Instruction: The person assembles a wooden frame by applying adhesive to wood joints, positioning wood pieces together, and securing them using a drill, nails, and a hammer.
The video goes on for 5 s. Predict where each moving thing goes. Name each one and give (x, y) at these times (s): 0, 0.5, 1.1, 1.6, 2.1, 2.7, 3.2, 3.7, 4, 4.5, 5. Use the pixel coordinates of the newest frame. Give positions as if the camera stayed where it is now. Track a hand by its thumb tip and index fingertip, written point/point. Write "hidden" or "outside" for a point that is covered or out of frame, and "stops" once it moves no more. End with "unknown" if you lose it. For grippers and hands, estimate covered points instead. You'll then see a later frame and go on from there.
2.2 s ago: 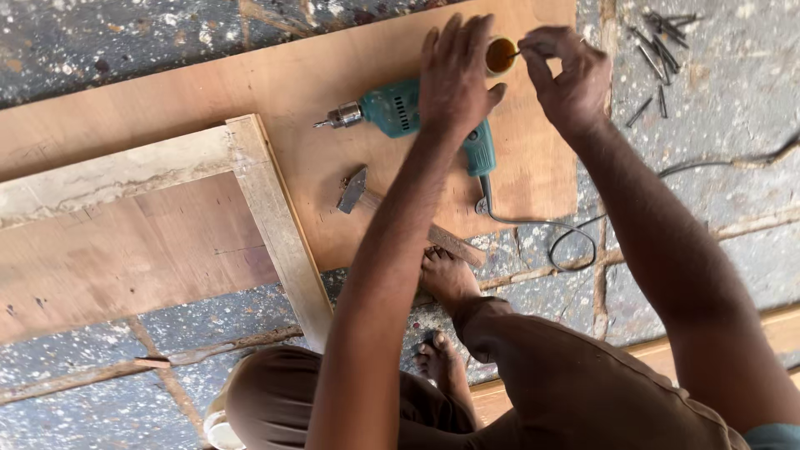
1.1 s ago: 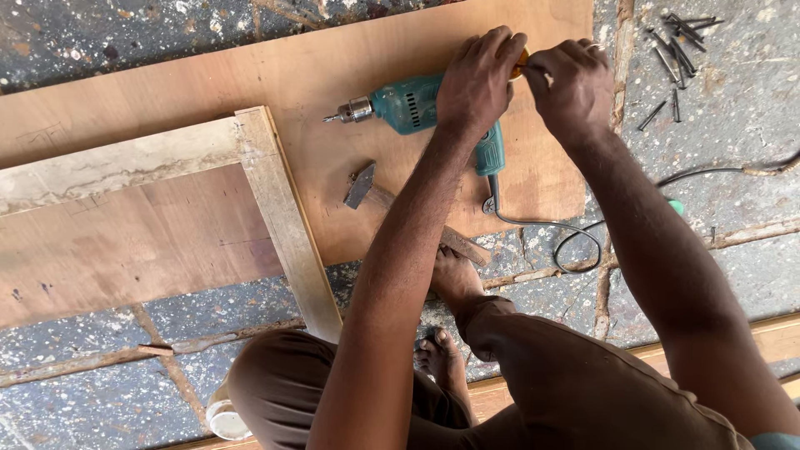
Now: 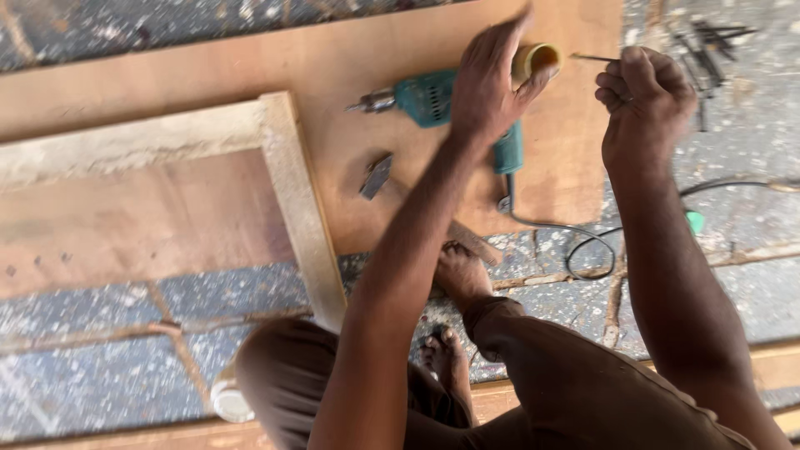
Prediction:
teal electric drill: (432, 99) (432, 99) (445, 104) (452, 156) (445, 163) (441, 127) (436, 111) (434, 109) (429, 100) (423, 96) (417, 90)
long dark screw: (598, 59) (441, 136) (301, 146) (315, 138) (317, 138) (325, 105) (317, 103) stops
left hand: (553, 77)/(529, 15) (442, 137)/(440, 129) (316, 142)/(319, 134) (330, 137)/(333, 132) (338, 138)/(340, 142) (347, 106)/(352, 105) (337, 107)/(345, 104) (336, 110)/(342, 105) (334, 111)/(339, 104) (221, 95)/(211, 93) (226, 81)/(218, 98)
right hand: (628, 55)/(627, 63) (484, 128)/(486, 122) (485, 122)/(482, 111) (499, 182)/(491, 162) (500, 193)/(486, 164) (490, 156)/(476, 142) (485, 142)/(471, 129) (485, 140)/(473, 132) (480, 128)/(466, 117) stops

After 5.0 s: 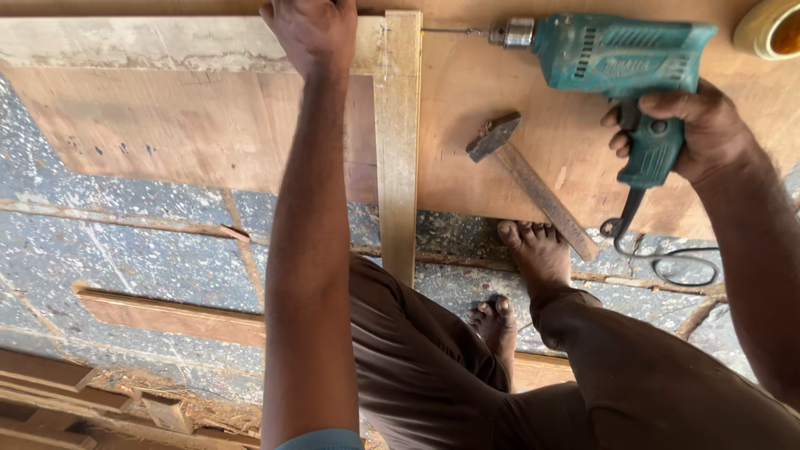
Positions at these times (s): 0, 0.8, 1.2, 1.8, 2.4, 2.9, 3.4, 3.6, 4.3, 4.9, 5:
teal electric drill: (622, 60) (629, 55) (629, 57) (611, 61) (607, 66) (608, 79) (608, 80) (606, 80) (605, 85) stops
long dark screw: (444, 31) (444, 31) (444, 31) (438, 34) (436, 35) (436, 41) stops
left hand: outside outside/(337, 17) outside/(339, 16) outside/(342, 21) outside/(346, 20) (355, 1)/(345, 37) (357, 3)/(347, 40) (358, 5)/(347, 45) (360, 7)/(348, 44) stops
right hand: (645, 101)/(625, 91) (657, 98)/(632, 75) (655, 103)/(638, 86) (636, 100)/(615, 82) (628, 106)/(603, 81) (628, 119)/(607, 91) (628, 121)/(612, 101) (627, 121)/(607, 91) (624, 127)/(606, 97) (625, 124)/(608, 98) (627, 129)/(611, 101)

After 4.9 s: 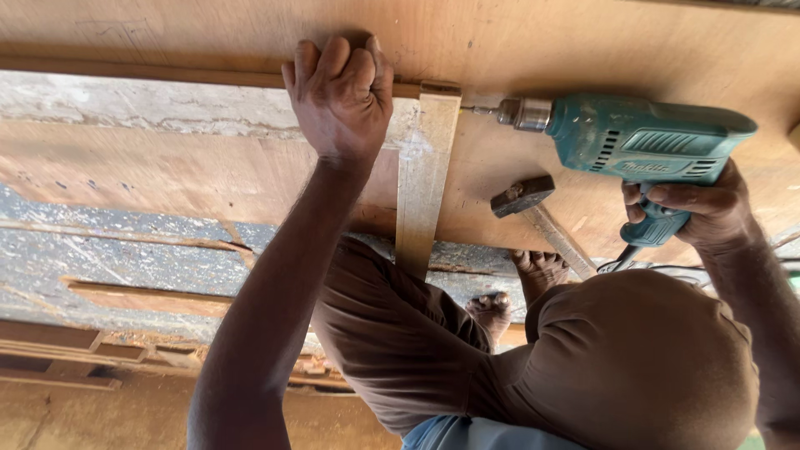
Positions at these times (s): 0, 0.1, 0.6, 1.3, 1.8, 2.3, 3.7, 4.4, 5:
teal electric drill: (649, 144) (649, 145) (646, 144) (649, 151) (630, 151) (632, 151) (619, 153) (626, 158) (632, 159)
left hand: (376, 37)/(363, 88) (378, 38)/(363, 88) (381, 39)/(366, 87) (383, 44)/(368, 92) (368, 45)/(355, 94) (367, 47)/(354, 96) (352, 47)/(343, 100) (356, 50)/(344, 106) (362, 55)/(351, 107)
right hand: (656, 193)/(644, 164) (656, 193)/(646, 163) (654, 195)/(640, 146) (647, 200)/(637, 168) (636, 197)/(625, 153) (636, 196)/(620, 158) (633, 201)/(616, 162) (638, 210)/(616, 168) (641, 213)/(622, 182)

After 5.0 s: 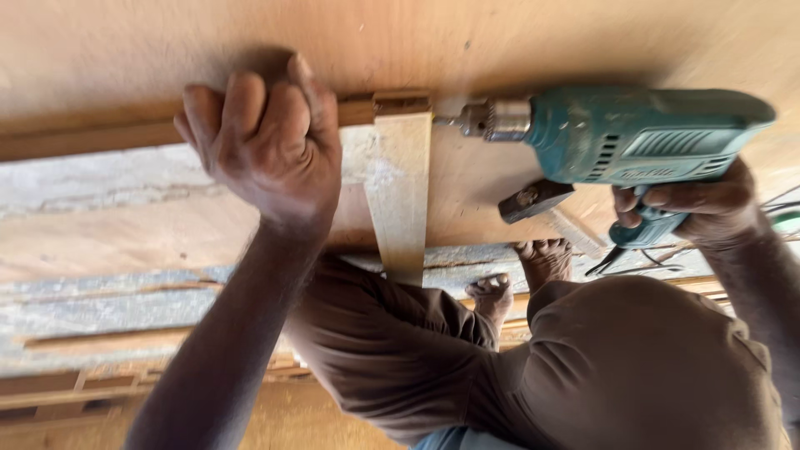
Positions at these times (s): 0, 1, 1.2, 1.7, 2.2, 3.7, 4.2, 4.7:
teal electric drill: (648, 140) (641, 133) (644, 128) (651, 126) (667, 135) (703, 68) (755, 31) (739, 38)
left hand: (303, 59)/(303, 127) (290, 48)/(295, 123) (288, 53)/(294, 126) (294, 52)/(299, 127) (312, 69)/(313, 142) (290, 11)/(293, 42) unknown
right hand: (660, 202)/(637, 169) (652, 190)/(629, 142) (660, 187)/(633, 142) (686, 189)/(643, 149) (696, 195)/(658, 171) (730, 147)/(689, 121) (741, 121)/(715, 104) (746, 111)/(742, 87)

